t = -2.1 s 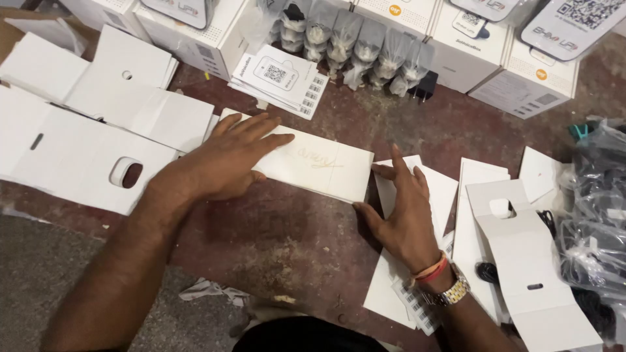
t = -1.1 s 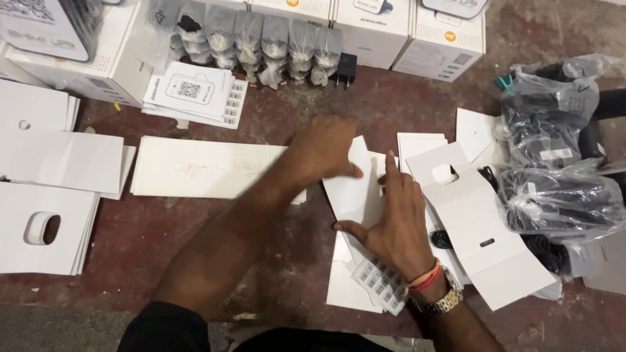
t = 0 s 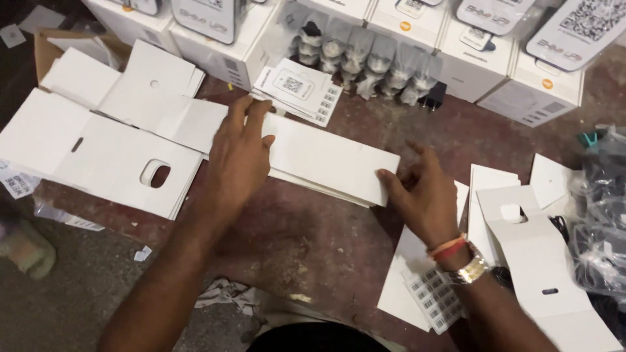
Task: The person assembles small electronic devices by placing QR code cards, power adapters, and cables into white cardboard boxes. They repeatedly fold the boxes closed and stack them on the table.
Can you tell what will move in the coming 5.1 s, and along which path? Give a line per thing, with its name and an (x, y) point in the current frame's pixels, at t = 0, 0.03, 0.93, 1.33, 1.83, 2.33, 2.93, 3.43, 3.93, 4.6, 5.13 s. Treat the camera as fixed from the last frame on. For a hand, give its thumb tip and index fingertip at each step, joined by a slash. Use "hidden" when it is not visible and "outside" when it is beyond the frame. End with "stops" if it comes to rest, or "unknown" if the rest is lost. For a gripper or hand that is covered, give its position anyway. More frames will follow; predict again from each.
long white cardboard strip: (323, 156) (316, 157) (306, 161) (308, 164) (308, 164) (308, 164) (308, 164) hidden hidden hidden hidden
long white cardboard strip: (415, 256) (415, 256) (415, 256) (415, 256) (421, 245) (432, 220) (342, 143) (305, 154) (305, 155) (309, 160) (305, 156)
left hand: (276, 139)/(270, 100) (274, 141)/(269, 103) (275, 183)/(295, 132) (359, 203)/(376, 151) (416, 223)/(443, 174) (436, 179)/(432, 153) (291, 141)/(269, 84) (259, 176)/(260, 132) (241, 154)/(279, 124) (254, 158)/(291, 117) (259, 147)/(283, 112)
right hand: (384, 174)/(409, 143) (381, 172)/(411, 141) (354, 203)/(391, 131) (398, 186)/(440, 130) (444, 224)/(482, 186) (450, 222)/(471, 199) (403, 165)/(406, 147) (373, 175)/(406, 135) (351, 214)/(389, 137) (364, 204)/(399, 129) (357, 200)/(386, 132)

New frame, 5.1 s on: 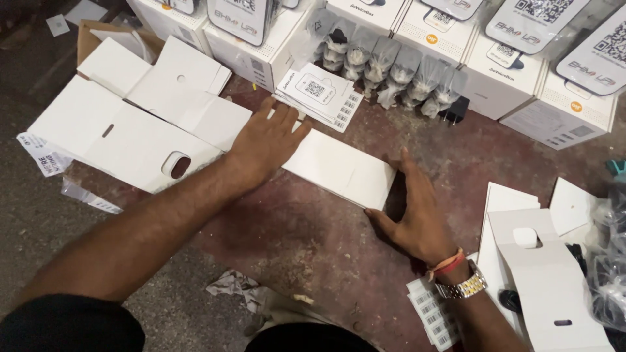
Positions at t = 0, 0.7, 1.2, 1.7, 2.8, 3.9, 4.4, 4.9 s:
long white cardboard strip: (497, 254) (497, 254) (497, 254) (497, 254) (513, 264) (416, 180) (333, 162) (320, 156)
left hand: (278, 150)/(305, 118) (274, 145)/(303, 114) (273, 145)/(301, 115) (373, 202)/(415, 166) (495, 188)/(502, 162) (350, 183)/(382, 113) (283, 177)/(320, 119) (272, 172)/(316, 117)
right hand: (371, 212)/(407, 146) (370, 209)/(425, 155) (367, 212)/(414, 160) (454, 242)/(495, 193) (535, 261)/(574, 247) (476, 210)/(481, 187) (397, 176)/(396, 157) (364, 210)/(399, 155)

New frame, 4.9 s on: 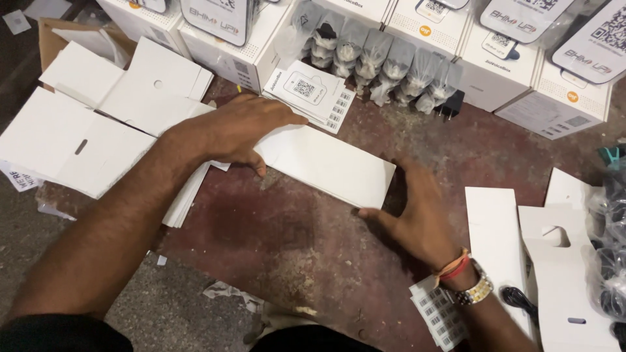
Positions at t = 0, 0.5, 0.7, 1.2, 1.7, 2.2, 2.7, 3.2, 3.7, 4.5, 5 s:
long white cardboard strip: (497, 262) (497, 262) (497, 262) (497, 262) (535, 284) (518, 286) (537, 159) (509, 192) (514, 196) (335, 165) (317, 160)
left hand: (265, 176)/(310, 117) (258, 165)/(300, 114) (256, 164)/(298, 111) (255, 149)/(301, 115) (493, 239)/(506, 192) (482, 249)/(504, 200) (495, 119)/(492, 99) (446, 159)/(454, 145) (448, 155)/(450, 133) (276, 178)/(334, 111) (263, 172)/(309, 119)
right hand: (363, 214)/(397, 156) (355, 214)/(411, 143) (352, 213)/(410, 143) (357, 212)/(401, 146) (516, 240)/(573, 205) (544, 246)/(572, 214) (567, 235)/(600, 212) (559, 233)/(612, 216) (568, 244)/outside (420, 179)/(435, 155) (372, 216)/(425, 152)

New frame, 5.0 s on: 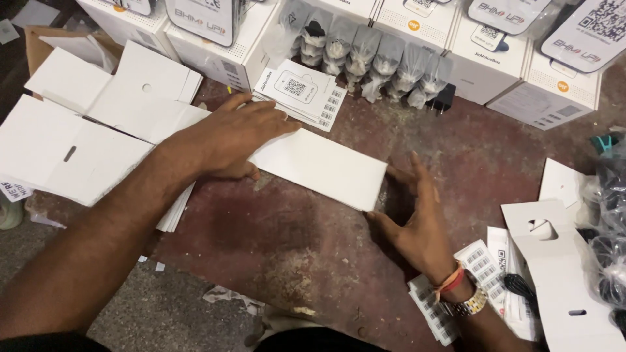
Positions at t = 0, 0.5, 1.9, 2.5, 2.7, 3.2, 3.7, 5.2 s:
coiled black USB cable: (520, 290) (520, 290) (543, 300) (526, 299) (526, 283) (426, 132) (438, 137) outside
white cardboard insert with cutouts: (560, 284) (560, 284) (568, 289) (571, 285) (573, 274) (579, 284) stops
left hand: (254, 177)/(299, 120) (265, 176)/(299, 121) (518, 310)/(542, 292) (508, 304)/(517, 279) (513, 280)/(509, 260) (411, 135)/(416, 122) (418, 153)/(427, 138) (442, 151)/(459, 135)
right hand: (368, 216)/(418, 148) (351, 221)/(412, 143) (558, 334)/(605, 281) (544, 319)/(598, 287) (535, 305)/(571, 270) (448, 143)/(457, 130) (448, 146)/(456, 134) (447, 147)/(449, 139)

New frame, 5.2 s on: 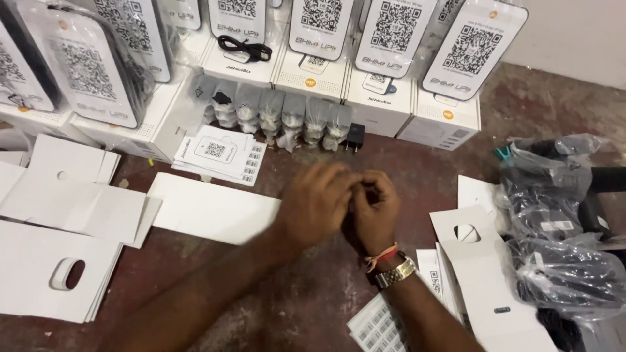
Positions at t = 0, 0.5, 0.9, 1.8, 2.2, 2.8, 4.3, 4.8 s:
white cardboard insert with cutouts: (489, 284) (489, 284) (499, 292) (435, 294) (423, 279) (304, 279) (43, 260) (85, 287)
left hand: (342, 192)/(352, 175) (356, 222)/(367, 214) (459, 275)/(466, 234) (422, 246)/(424, 226) (375, 251)/(375, 238) (195, 291)/(188, 247) outside outside
right hand: (354, 183)/(354, 176) (431, 220)/(429, 206) (516, 336)/(579, 317) outside/(549, 337) (502, 327)/(518, 306) (368, 288)/(374, 241) (139, 266)/(153, 224) (4, 277)/outside

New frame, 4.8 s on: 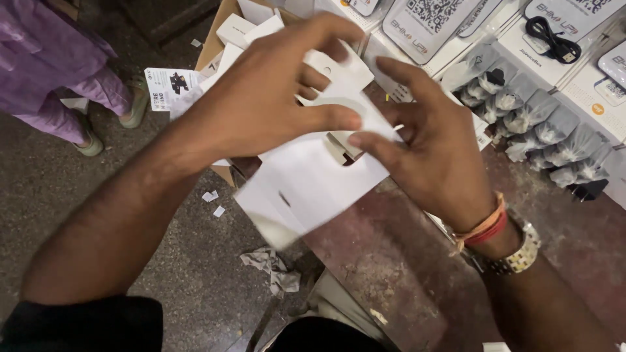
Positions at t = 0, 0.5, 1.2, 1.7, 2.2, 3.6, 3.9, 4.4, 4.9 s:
white cardboard insert with cutouts: (311, 171) (267, 139) (275, 133) (275, 134) (258, 150) stops
left hand: (341, 129)/(346, 56) (224, 83)/(211, 34) (246, 91)/(241, 61) (246, 96)/(242, 49) (446, 256)/(476, 226) outside outside (588, 281)/outside (604, 237)/(615, 238)
right hand: (354, 140)/(382, 61) (333, 176)/(357, 140) (292, 211)/(364, 139) (298, 208)/(356, 144) (402, 257)/(420, 224) outside outside outside outside

